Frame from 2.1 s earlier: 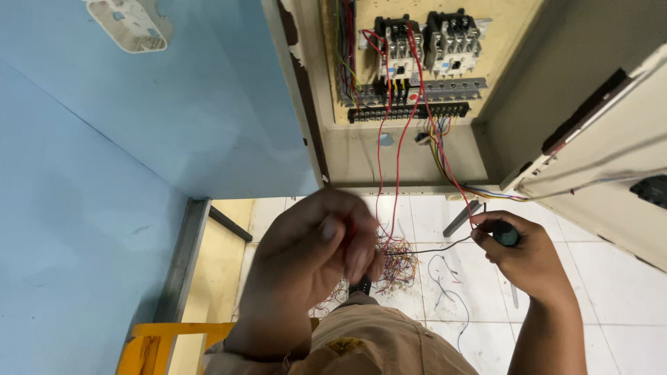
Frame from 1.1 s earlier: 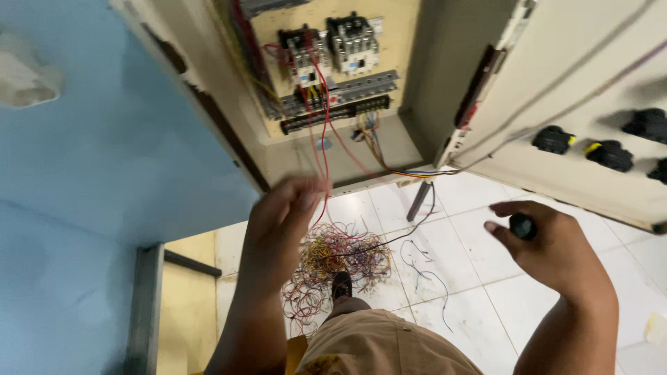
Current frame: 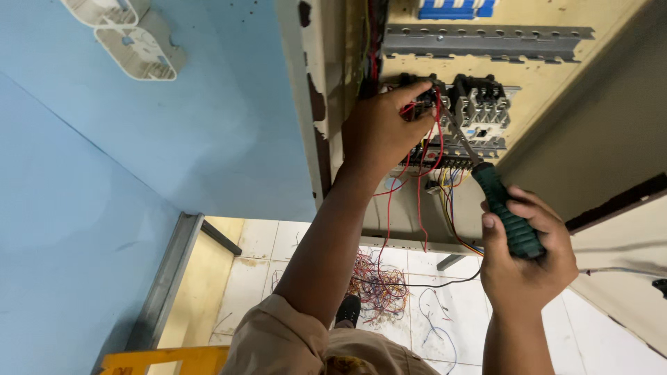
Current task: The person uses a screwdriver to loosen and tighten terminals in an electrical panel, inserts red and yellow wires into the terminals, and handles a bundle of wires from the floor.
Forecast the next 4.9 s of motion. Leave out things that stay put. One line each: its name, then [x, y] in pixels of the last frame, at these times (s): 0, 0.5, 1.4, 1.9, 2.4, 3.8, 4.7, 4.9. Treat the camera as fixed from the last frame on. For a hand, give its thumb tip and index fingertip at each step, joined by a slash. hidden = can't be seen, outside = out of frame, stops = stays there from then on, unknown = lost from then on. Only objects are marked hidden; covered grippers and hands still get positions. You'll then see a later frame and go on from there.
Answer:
green-handled screwdriver: [488, 179] [476, 181] [462, 175] [473, 171] hidden [500, 172] [481, 174] [477, 174]
long red wires: [425, 167] [423, 170] [416, 171] [450, 168] [418, 198] [447, 169] [439, 175] [437, 178]
left hand: [433, 114]/[427, 83] [434, 111]/[428, 82] [416, 95]/[443, 85] [421, 98]/[444, 95] [406, 189]/[437, 171] [446, 69]/[447, 58] [451, 69]/[452, 68] [453, 70]/[452, 71]
right hand: [493, 213]/[513, 211] [482, 213]/[501, 213] [457, 204]/[515, 166] [486, 218]/[495, 198] unknown

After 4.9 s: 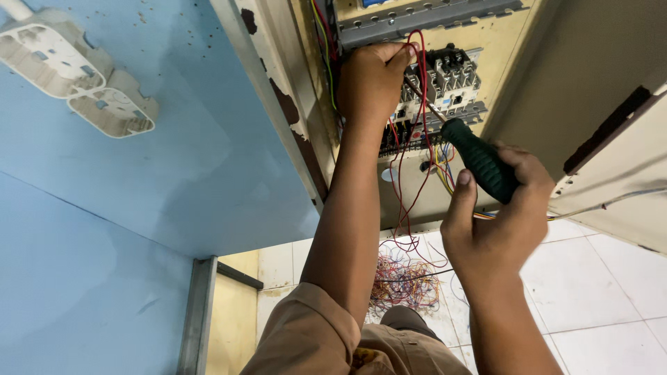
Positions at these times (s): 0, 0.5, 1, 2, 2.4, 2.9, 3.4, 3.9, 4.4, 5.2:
green-handled screwdriver: [459, 134] [455, 146] [454, 141] [449, 145] [450, 146] [451, 145] [454, 142] [441, 149] [453, 148] [459, 139]
long red wires: [426, 154] [424, 161] [425, 162] [423, 160] [421, 162] [421, 162] [424, 165] [419, 169] [428, 173] [432, 169]
left hand: [411, 48]/[411, 50] [400, 61]/[409, 55] [398, 56]/[410, 54] [397, 57]/[410, 53] [401, 60]/[411, 60] [400, 59]/[411, 56] [405, 52]/[410, 54] [406, 58]/[414, 58] [393, 73]/[418, 69] [390, 59]/[417, 68]
right hand: [473, 173]/[506, 157] [463, 183]/[510, 175] [489, 198]/[458, 180] [471, 182]/[464, 160] [474, 204]/[472, 169] [464, 189]/[496, 170] [485, 196]/[460, 177] [458, 198]/[454, 173] [473, 183]/[473, 154] [490, 193]/[479, 166]

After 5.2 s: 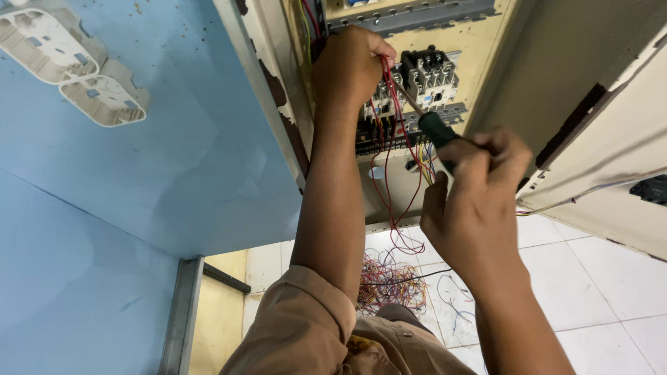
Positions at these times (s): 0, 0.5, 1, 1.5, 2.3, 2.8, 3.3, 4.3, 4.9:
green-handled screwdriver: [431, 125] [441, 120] [437, 113] [437, 115] [429, 119] [427, 125] [424, 121] stops
left hand: [372, 56]/[397, 65] [365, 62]/[393, 67] [368, 58]/[392, 58] [364, 63]/[393, 56] [361, 62]/[390, 54] [360, 64]/[389, 54] [363, 65]/[390, 60] [365, 63]/[391, 58] [367, 65]/[391, 63]
right hand: [460, 176]/[449, 149] [465, 140]/[499, 133] [449, 162]/[501, 127] [452, 148]/[501, 148] [445, 170]/[487, 153] [428, 162]/[480, 158] [440, 154]/[486, 163] [446, 163]/[491, 144] [448, 167]/[481, 143]

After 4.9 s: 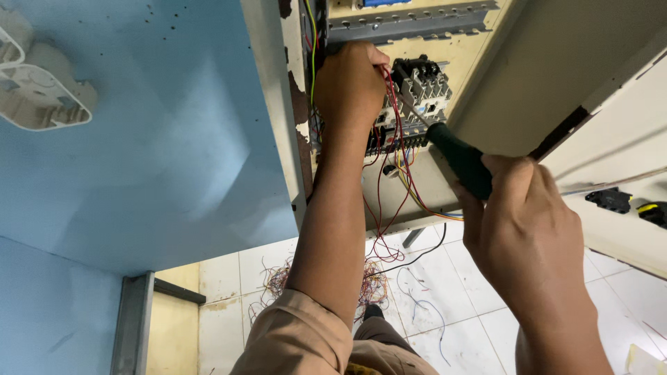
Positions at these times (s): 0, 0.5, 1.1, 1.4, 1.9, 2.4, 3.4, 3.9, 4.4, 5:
green-handled screwdriver: [442, 139] [445, 139] [443, 134] [448, 131] [481, 283] [489, 326] [495, 341] [537, 300] [419, 177] [510, 152]
long red wires: [404, 167] [407, 165] [406, 167] [404, 171] [394, 200] [394, 200] [403, 228] [431, 240] [400, 238] [437, 209]
left hand: [366, 73]/[391, 74] [363, 76]/[395, 76] [369, 75]/[393, 64] [379, 74]/[396, 76] [392, 268]/[386, 274] [388, 268]/[369, 257] [430, 368]/[403, 345] [497, 361]/[495, 351] [418, 340]/[418, 337] outside/[270, 368]
right hand: [464, 190]/[498, 167] [443, 174]/[498, 149] [447, 148]/[450, 128] [468, 141]/[463, 132] [499, 303]/[491, 305] [495, 346]/[486, 339] [475, 353]/[472, 353] [507, 314]/[501, 310] [401, 192]/[393, 176] [483, 170]/[486, 164]

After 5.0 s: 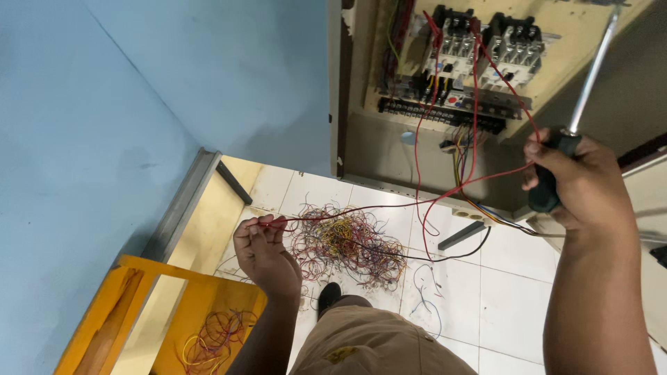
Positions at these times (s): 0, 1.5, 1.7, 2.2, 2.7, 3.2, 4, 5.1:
green-handled screwdriver: [569, 138] [419, 197] [396, 211] [488, 219] [508, 256] [466, 235] [419, 162] [448, 191]
long red wires: [469, 182] [389, 199] [389, 213] [449, 212] [472, 170] [466, 176] [454, 193] [457, 181]
left hand: [256, 230]/[259, 224] [286, 256]/[290, 253] [299, 262]/[305, 259] [346, 208]/[351, 204] [398, 132]/[398, 118] [409, 91]/[414, 81] [424, 82]/[429, 65] [409, 86]/[414, 81]
right hand: [529, 148]/[536, 144] [398, 208]/[396, 196] [376, 221]/[371, 203] [455, 223]/[458, 221] [485, 269]/[489, 249] [459, 263]/[469, 250] [416, 195]/[431, 170] [448, 216]/[465, 208]

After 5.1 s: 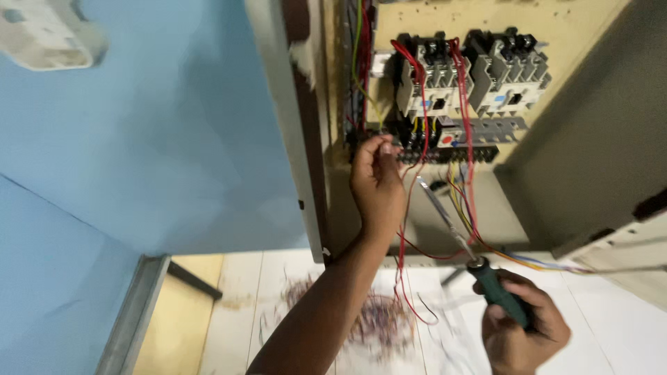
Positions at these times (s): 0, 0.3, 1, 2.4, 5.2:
green-handled screwdriver: [476, 264] [461, 248] [473, 247] [451, 256] [417, 233]
long red wires: [464, 234] [454, 242] [433, 227] [424, 228] [448, 212]
left hand: [385, 147]/[389, 139] [395, 168]/[394, 148] [404, 166]/[412, 139] [412, 145]/[404, 123] [404, 129]/[400, 110]
right hand: [492, 301]/[507, 283] [473, 281]/[482, 270] [479, 274]/[480, 265] [463, 268]/[471, 276] [452, 237]/[409, 232]

